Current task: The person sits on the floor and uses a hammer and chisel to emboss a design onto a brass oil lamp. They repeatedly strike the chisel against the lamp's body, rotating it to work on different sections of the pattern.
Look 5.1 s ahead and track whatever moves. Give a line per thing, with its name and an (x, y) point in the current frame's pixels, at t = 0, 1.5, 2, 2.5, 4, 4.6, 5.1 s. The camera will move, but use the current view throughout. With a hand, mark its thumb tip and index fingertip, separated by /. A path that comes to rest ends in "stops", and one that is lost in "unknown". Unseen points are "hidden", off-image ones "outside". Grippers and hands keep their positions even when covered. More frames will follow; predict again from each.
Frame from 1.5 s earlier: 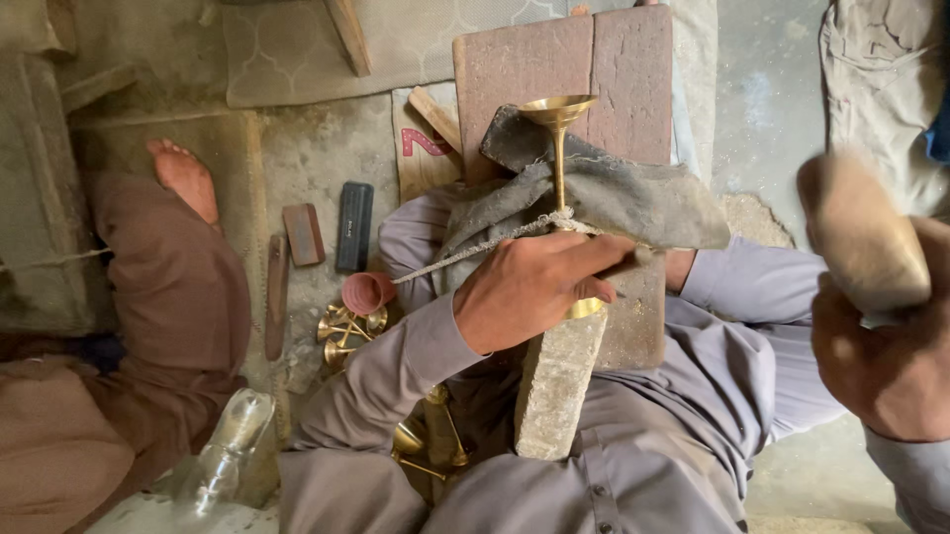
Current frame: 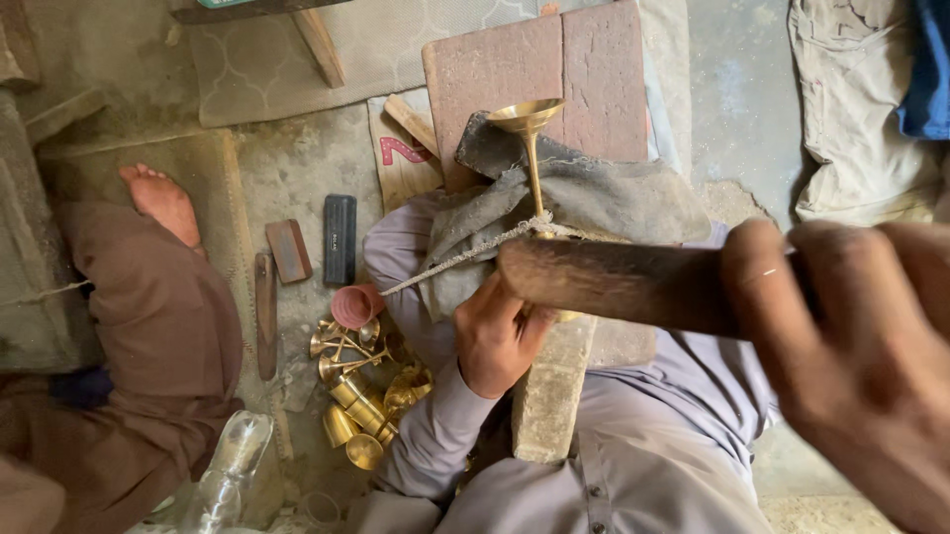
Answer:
wooden mallet stick: (698, 289) (812, 310) (866, 287) (644, 291) (822, 286) (929, 152) (861, 157)
small metal chisel: hidden (628, 292) (611, 288) hidden (510, 267) (580, 258) (578, 259)
left hand: (558, 311)/(554, 280) (608, 301)/(652, 261) (611, 310)/(631, 259) (538, 309)/(518, 284) (538, 283)/(528, 263) (598, 279)/(587, 240) (599, 279)/(586, 243)
right hand: (768, 296)/(746, 225) (840, 325)/(849, 296) (856, 324)/(861, 276) (737, 326)/(691, 236) (887, 324)/(875, 244) (822, 235)/(831, 174) (808, 214)/(786, 170)

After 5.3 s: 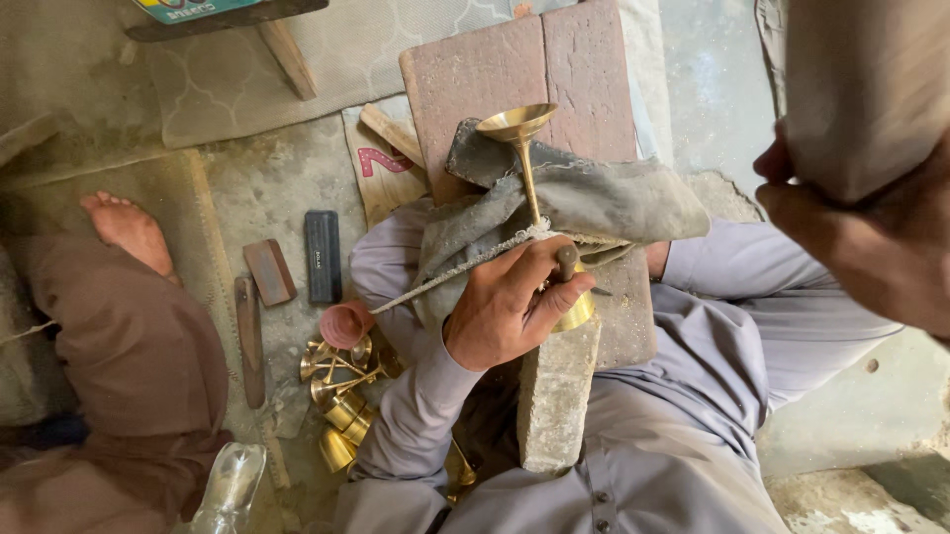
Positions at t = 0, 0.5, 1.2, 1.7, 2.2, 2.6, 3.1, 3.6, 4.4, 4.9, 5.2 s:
wooden mallet stick: (861, 104) (805, 153) (810, 168) (734, 241) (879, 166) (796, 201) (727, 259) (761, 260) (840, 263) (742, 266) (742, 257)
small metal chisel: (564, 266) (558, 267) (568, 264) (566, 269) (563, 274) (568, 276) (569, 277) (571, 279) (443, 294) (428, 320) (407, 335)
left hand: (585, 284)/(570, 248) (583, 285)/(567, 252) (588, 285)/(573, 253) (591, 289)/(579, 256) (587, 291)/(574, 262) (588, 297)/(579, 266) (591, 302)/(583, 272) (585, 306)/(580, 271) (468, 297)/(455, 273) (444, 321)/(429, 298) (428, 334)/(408, 312)
right hand: (805, 180)/(778, 137) (771, 223)/(775, 144) (785, 227)/(781, 156) (825, 257)/(790, 181) (787, 277)/(780, 237) (830, 237)/(791, 182) (823, 268)/(796, 200) (803, 304)/(786, 234) (822, 303)/(865, 276) (708, 279)/(736, 284) (711, 279)/(739, 283)

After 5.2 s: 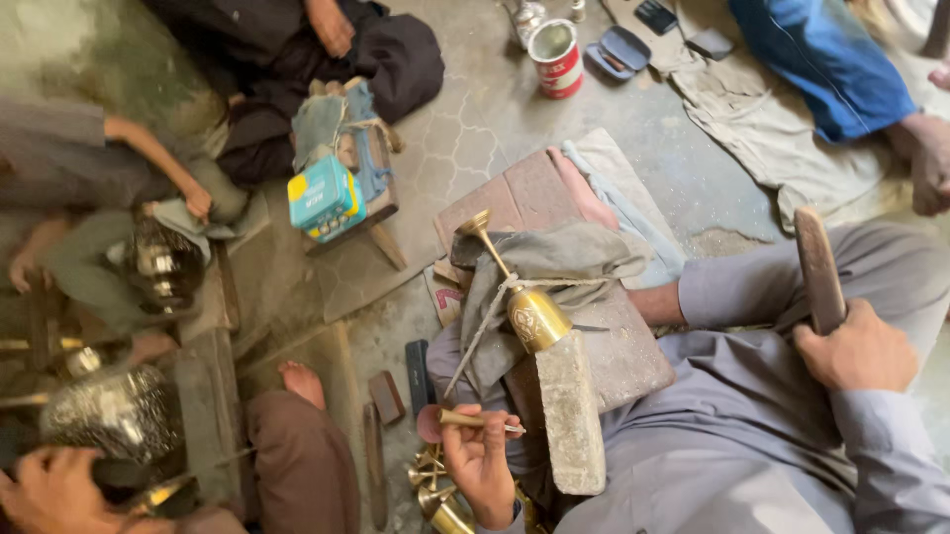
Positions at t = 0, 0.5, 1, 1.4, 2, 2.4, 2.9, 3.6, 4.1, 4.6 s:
wooden mallet stick: (824, 297) (840, 331) (674, 249) (644, 263) (657, 217) (654, 236) (669, 223) (656, 256) (682, 269) (662, 262)
small metal chisel: (479, 423) (522, 328) (565, 308) (570, 317) (575, 314) (578, 312) (579, 310) (580, 315) (563, 302) (579, 314)
left hand: (493, 418)/(478, 406) (543, 339)/(524, 311) (582, 318)/(568, 293) (587, 324)/(570, 317) (588, 327)/(578, 303) (591, 328)/(583, 300) (591, 328)/(583, 298) (594, 335)/(587, 308) (582, 315)/(569, 295) (596, 323)/(579, 312)
right hand: (801, 328)/(845, 324) (800, 359)/(854, 326) (691, 288)/(689, 243) (653, 280)/(647, 229) (663, 274)/(655, 242) (671, 277)/(659, 245) (682, 285)/(668, 245) (693, 283)/(679, 249) (724, 292)/(708, 253) (694, 271)/(672, 233)

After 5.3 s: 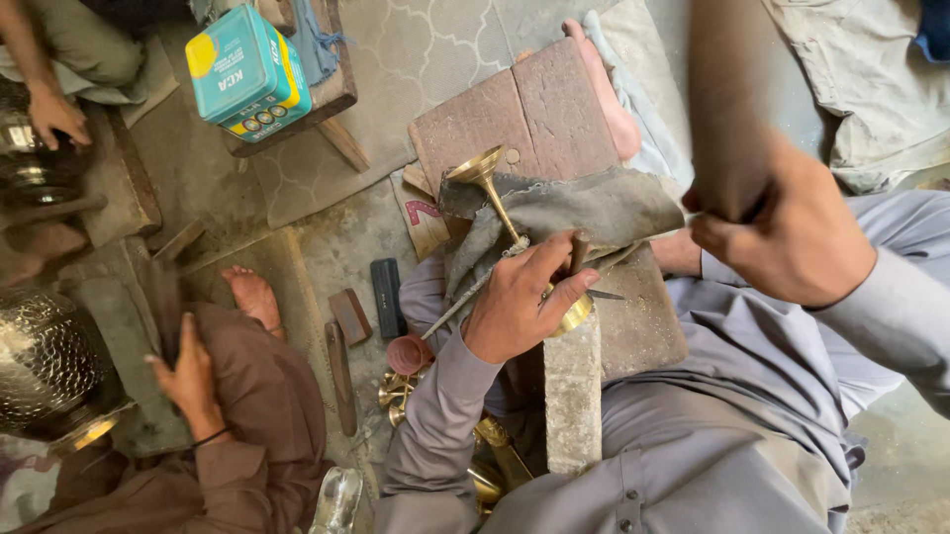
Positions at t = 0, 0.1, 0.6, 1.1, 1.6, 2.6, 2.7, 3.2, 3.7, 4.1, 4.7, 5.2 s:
wooden mallet stick: (730, 133) (681, 189) (681, 197) (673, 194) (681, 166) (678, 205) (665, 172) (691, 221) (649, 209) (639, 203) (640, 128) (639, 136)
small metal chisel: (576, 255) (573, 257) (568, 262) (566, 257) (564, 261) (559, 265) (558, 257) (547, 267) (537, 277) (544, 270) stops
left hand: (590, 279)/(576, 240) (590, 280)/(577, 253) (586, 278)/(576, 251) (586, 278)/(577, 251) (578, 279)/(572, 249) (581, 273)/(562, 264) (575, 276)/(565, 248) (553, 267)/(534, 234) (574, 274)/(554, 261) (571, 276)/(547, 257) (566, 286)/(550, 251) (565, 285)/(552, 252)
right hand: (704, 218)/(697, 180) (720, 217)/(699, 176) (722, 214)/(698, 176) (706, 215)/(695, 180) (715, 216)/(710, 164) (684, 224)/(708, 186) (706, 210)/(693, 159) (756, 232)/(734, 178) (689, 219)/(676, 167) (687, 205)/(667, 155) (661, 205)/(643, 157) (666, 210)/(650, 162)

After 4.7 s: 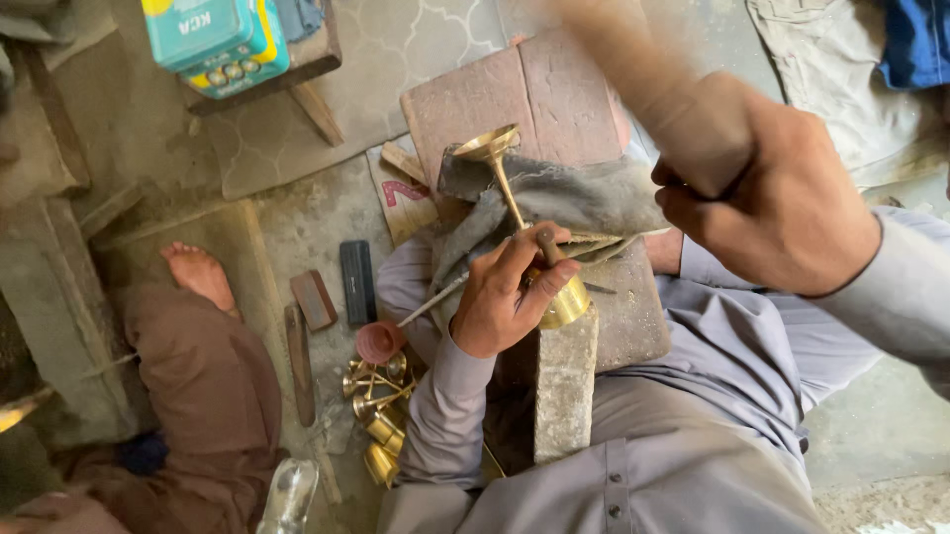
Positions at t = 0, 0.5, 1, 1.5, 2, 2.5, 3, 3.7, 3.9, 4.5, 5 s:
wooden mallet stick: (675, 111) (672, 120) (691, 204) (680, 174) (675, 232) (681, 254) (690, 261) (671, 246) (622, 248) (663, 247) (619, 240)
small metal chisel: (549, 249) (549, 252) (539, 276) (529, 294) hidden hidden hidden hidden hidden hidden (542, 291)
left hand: (572, 270)/(558, 233) (571, 269)/(559, 234) (569, 292)/(546, 274) (558, 295)/(541, 283) (558, 299)/(546, 269) (558, 304)/(541, 272) (569, 284)/(557, 264) (563, 287)/(553, 268) (560, 284)/(554, 258) (568, 290)/(559, 266) (570, 282)/(555, 268)
right hand: (685, 194)/(675, 141) (689, 199)/(681, 148) (747, 251)/(746, 176) (678, 264)/(662, 152) (737, 225)/(676, 145) (754, 260)/(715, 190) (774, 279)/(729, 211) (695, 244)/(706, 207) (678, 260)/(692, 205) (707, 247)/(705, 203) (683, 257)/(686, 206)

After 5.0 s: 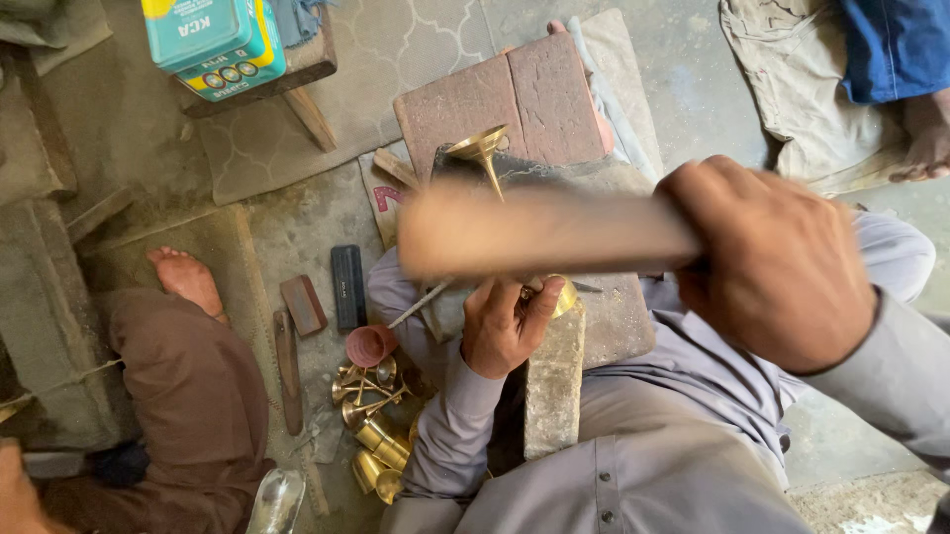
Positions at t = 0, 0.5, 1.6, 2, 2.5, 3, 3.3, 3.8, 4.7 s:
wooden mallet stick: (609, 233) (690, 234) (699, 229) (755, 192) (786, 182) (897, 258) (876, 298) (869, 295) (808, 209)
small metal chisel: (531, 286) (528, 263) (584, 251) (584, 247) (582, 243) (438, 296) (427, 366) (455, 364) (501, 329)
left hand: (559, 278)/(544, 264) (555, 260)/(542, 248) (596, 278)/(578, 254) (590, 275)/(589, 241) (586, 271)/(590, 217) (460, 303)/(451, 285) (442, 363)/(432, 350) (470, 365)/(456, 343) (530, 328)/(515, 323)
right hand: (669, 250)/(672, 200) (732, 265)/(742, 209) (748, 253)/(761, 212) (741, 245)/(765, 206) (757, 253)/(791, 217) (829, 321)/(865, 317) (815, 317)/(838, 314) (814, 321)/(839, 322) (867, 266)/(869, 225)

